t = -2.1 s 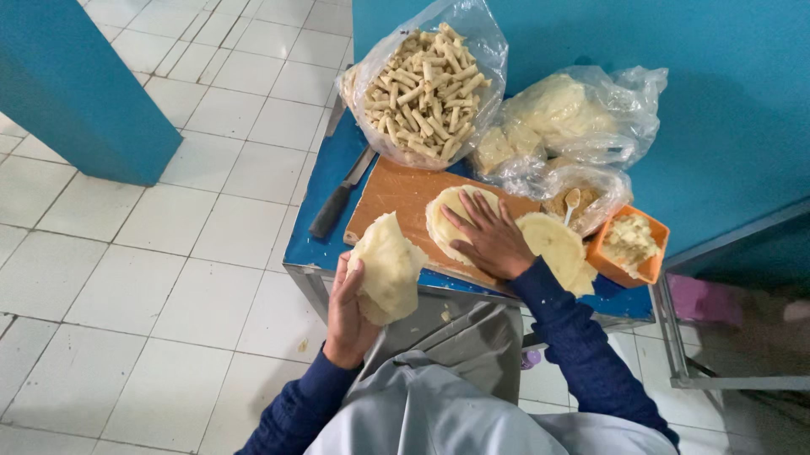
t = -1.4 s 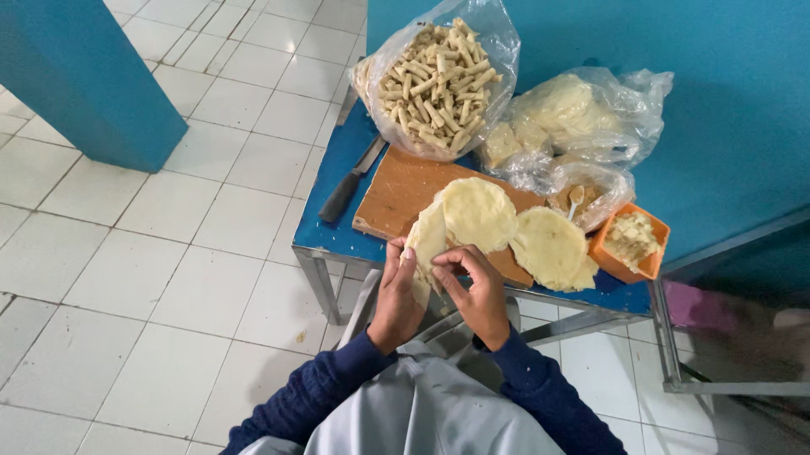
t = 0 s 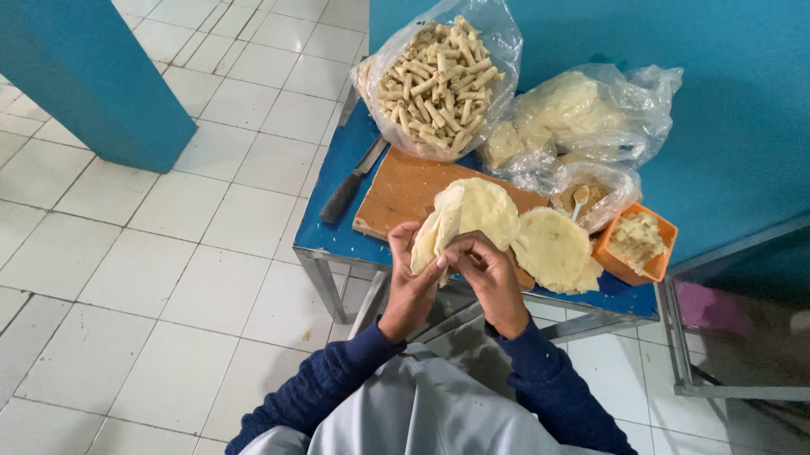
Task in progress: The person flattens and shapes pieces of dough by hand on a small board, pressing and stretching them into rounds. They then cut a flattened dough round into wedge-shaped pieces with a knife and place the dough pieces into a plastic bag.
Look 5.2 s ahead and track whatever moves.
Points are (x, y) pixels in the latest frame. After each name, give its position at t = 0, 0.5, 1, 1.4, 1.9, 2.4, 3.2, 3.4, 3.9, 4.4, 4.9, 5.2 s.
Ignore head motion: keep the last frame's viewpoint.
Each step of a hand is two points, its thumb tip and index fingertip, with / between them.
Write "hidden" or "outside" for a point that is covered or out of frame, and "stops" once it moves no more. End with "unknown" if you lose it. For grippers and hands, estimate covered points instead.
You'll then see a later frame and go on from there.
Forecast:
pale stack of dough wrappers: (435, 236) (447, 234) (452, 237) (438, 242) (434, 234) (403, 230) (366, 221) (370, 220) (431, 223) (452, 202) (458, 217) (459, 223)
thin round dough wrapper: hidden hidden hidden hidden hidden (502, 209) (477, 213) (475, 214) (499, 196) stops
left hand: (443, 259)/(418, 225) (433, 249)/(420, 218) (437, 252)/(427, 222) (445, 250)/(422, 227) (402, 223)/(411, 215) (360, 225)/(367, 218) (329, 219)/(335, 216) (334, 216)/(341, 211) (389, 209)/(403, 191) (418, 205)/(456, 192) (433, 222)/(463, 204) (472, 244)/(472, 214)
right hand: (452, 254)/(449, 256) (481, 239)/(471, 225) (490, 233)/(474, 221) (446, 234)/(454, 226) (488, 217)/(480, 204) (546, 190)/(540, 194) (477, 191)/(485, 182) (477, 202)/(482, 190) (462, 228)/(447, 209) (461, 254)/(458, 216) (475, 238)/(478, 231) (485, 239)/(480, 238)

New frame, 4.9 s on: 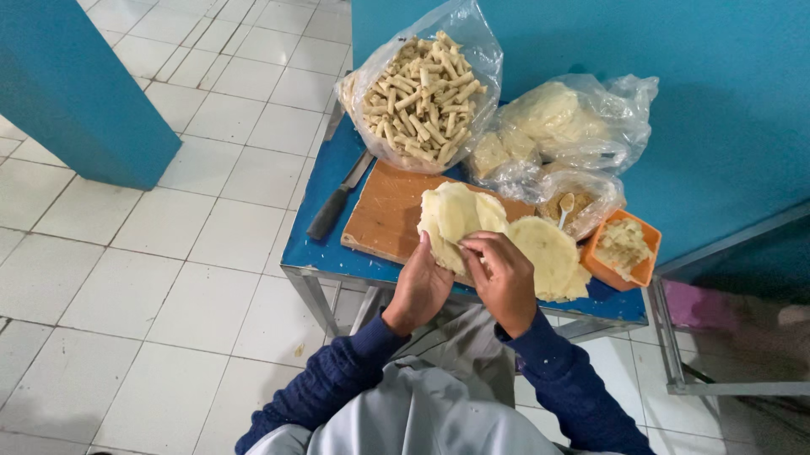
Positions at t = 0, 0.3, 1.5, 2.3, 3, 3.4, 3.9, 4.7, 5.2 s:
pale stack of dough wrappers: (447, 227) (448, 233) (446, 234) (453, 252) (421, 227) (394, 230) (365, 228) (411, 233) (429, 234)
thin round dough wrapper: hidden hidden hidden hidden (461, 259) (478, 270) (472, 219) stops
left hand: (422, 233)/(451, 215) (462, 254)/(460, 224) (428, 235)/(443, 224) (442, 243)/(450, 226) (410, 217)/(420, 200) (369, 219)/(377, 198) (346, 223)/(354, 202) (406, 246)/(417, 233) (429, 258)/(435, 244)
right hand: (464, 249)/(467, 241) (475, 249)/(469, 248) (498, 250)/(490, 244) (494, 247)/(475, 233) (493, 263)/(482, 244) (518, 278)/(503, 264) (480, 236)/(472, 212) (418, 254)/(434, 230) (442, 252)/(448, 244)

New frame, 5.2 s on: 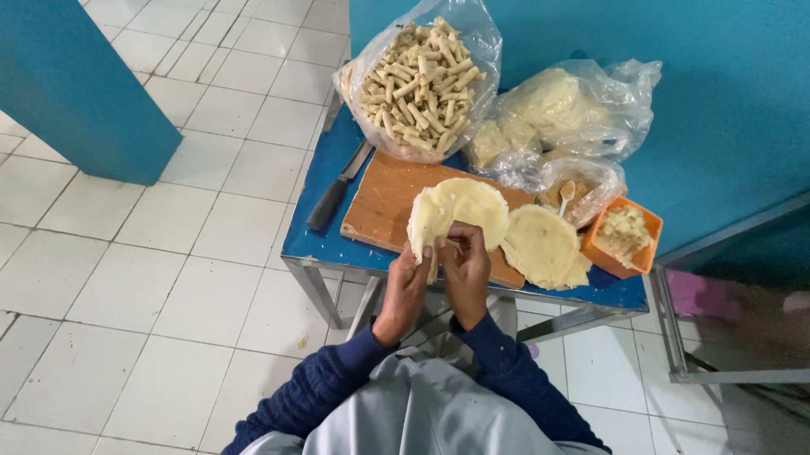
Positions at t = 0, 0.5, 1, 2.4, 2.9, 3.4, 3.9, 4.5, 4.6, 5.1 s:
pale stack of dough wrappers: (429, 225) (423, 239) (416, 251) (382, 213) (379, 212) (371, 212) stops
darker yellow stack of dough wrappers: (543, 245) (543, 245) (543, 245) (543, 245) (532, 249) (541, 250) (514, 252) (494, 278) (497, 279) (507, 280)
thin round dough wrapper: hidden hidden (443, 268) (466, 213) stops
left hand: (430, 248)/(436, 234) (414, 244)/(428, 226) (400, 248)/(414, 228) (373, 219)/(357, 185) (366, 225)/(351, 177) (452, 255)/(448, 209) (496, 266)/(495, 260) (487, 270)/(480, 257) (488, 269)/(491, 257) (487, 270)/(493, 261)
right hand: (442, 242)/(448, 235) (464, 246)/(447, 231) (460, 263)/(444, 249) (471, 248)/(454, 226) (540, 231)/(540, 201) (562, 227)/(568, 210) (533, 228)/(551, 207) (512, 284)/(516, 282) (520, 288)/(522, 280) (546, 290)/(542, 269)

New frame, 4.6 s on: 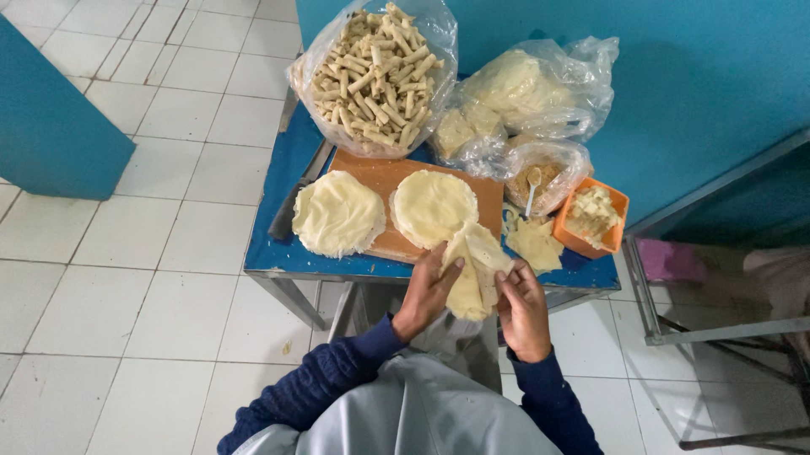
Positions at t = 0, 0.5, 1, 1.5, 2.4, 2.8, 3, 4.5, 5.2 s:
darker yellow stack of dough wrappers: (473, 270) (482, 271) (432, 265) (345, 227) (403, 216) (430, 228) (438, 229) (452, 263) (451, 267)
thin round dough wrapper: hidden hidden (482, 281) (519, 196) (438, 207) stops
left hand: (465, 261)/(466, 247) (463, 262)/(469, 252) (401, 241)/(412, 220) (310, 217)/(319, 196) (373, 217)/(393, 195) (396, 216)/(420, 203) (405, 214)/(429, 204) (447, 250)/(447, 246) (445, 264)/(443, 247)
right hand: (497, 276)/(499, 267) (523, 276)/(518, 255) (515, 284)/(498, 272) (523, 215)/(518, 201) (424, 254)/(427, 218) (452, 266)/(456, 243) (456, 262)/(462, 251) (472, 262)/(470, 256) (474, 260)/(474, 250)

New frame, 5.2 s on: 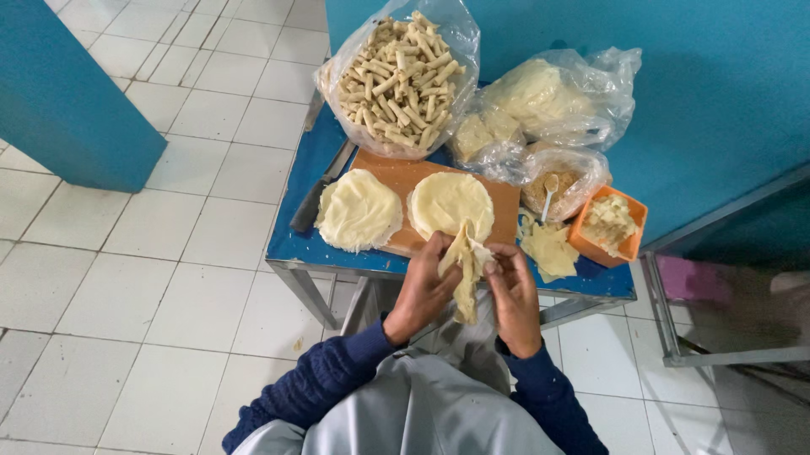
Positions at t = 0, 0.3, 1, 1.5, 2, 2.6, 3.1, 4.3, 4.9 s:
darker yellow stack of dough wrappers: (464, 268) (473, 266) (480, 256) (471, 247) (383, 219) (357, 219) (400, 219) (419, 257) (420, 257)
thin round dough wrapper: hidden hidden hidden (501, 266) (530, 269) (454, 209) (453, 202) stops
thin round dough wrapper: hidden hidden hidden hidden hidden hidden hidden (446, 263) (473, 267)
left hand: (458, 265)/(457, 248) (462, 263)/(464, 246) (468, 251)/(472, 232) (445, 256)/(439, 226) (358, 227)/(356, 202) (316, 229)/(325, 204) (403, 249)/(400, 227) (397, 246)/(400, 228) (372, 243)/(376, 228)
right hand: (487, 263)/(488, 253) (491, 258)/(493, 255) (518, 269)/(519, 252) (519, 266)/(514, 246) (564, 265)/(549, 253) (458, 248)/(446, 214) (409, 237)/(418, 218) (462, 243)/(454, 227) (511, 267)/(501, 263)

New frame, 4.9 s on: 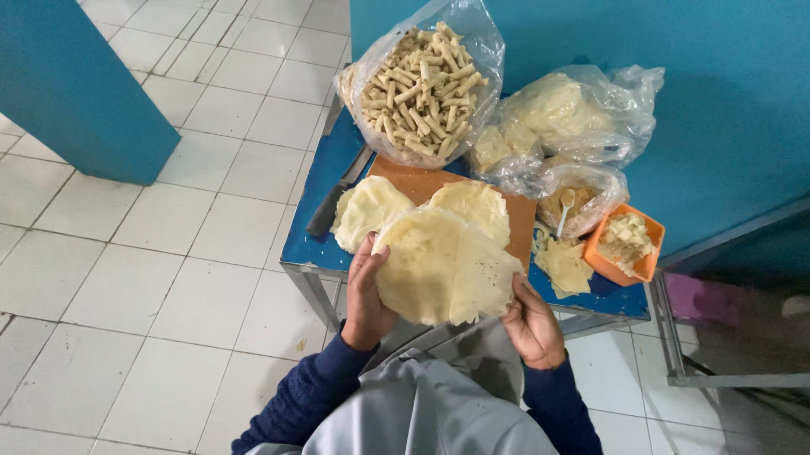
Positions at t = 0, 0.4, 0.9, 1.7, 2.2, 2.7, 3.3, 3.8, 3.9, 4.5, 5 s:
darker yellow stack of dough wrappers: (430, 265) (372, 236) (356, 191) (477, 150) (482, 186) (470, 197) (456, 229) (467, 236) (465, 238) (448, 235) (401, 228)
thin round dough wrapper: (483, 278) (553, 224) (469, 216) (474, 224) stops
thin round dough wrapper: hidden hidden hidden hidden hidden hidden hidden hidden hidden (480, 237) (498, 258)
left hand: (386, 250)/(390, 235) (334, 233)/(341, 208) (326, 181)/(332, 158) (463, 143)/(471, 131) (480, 198)/(472, 179) (477, 208)/(467, 202) (438, 216)/(434, 218) (453, 220)/(448, 222) (461, 219)/(457, 216) (432, 216)/(426, 206) (367, 206)/(374, 198)
right hand: (520, 279)/(511, 275) (591, 210)/(587, 201) (470, 263)/(456, 234) (512, 146)/(507, 143) (487, 188)/(485, 191) (484, 204)/(482, 207) (494, 239)/(474, 232) (477, 220)/(478, 219) (476, 223)/(480, 224) (494, 225)/(477, 219) (542, 243)/(527, 238)

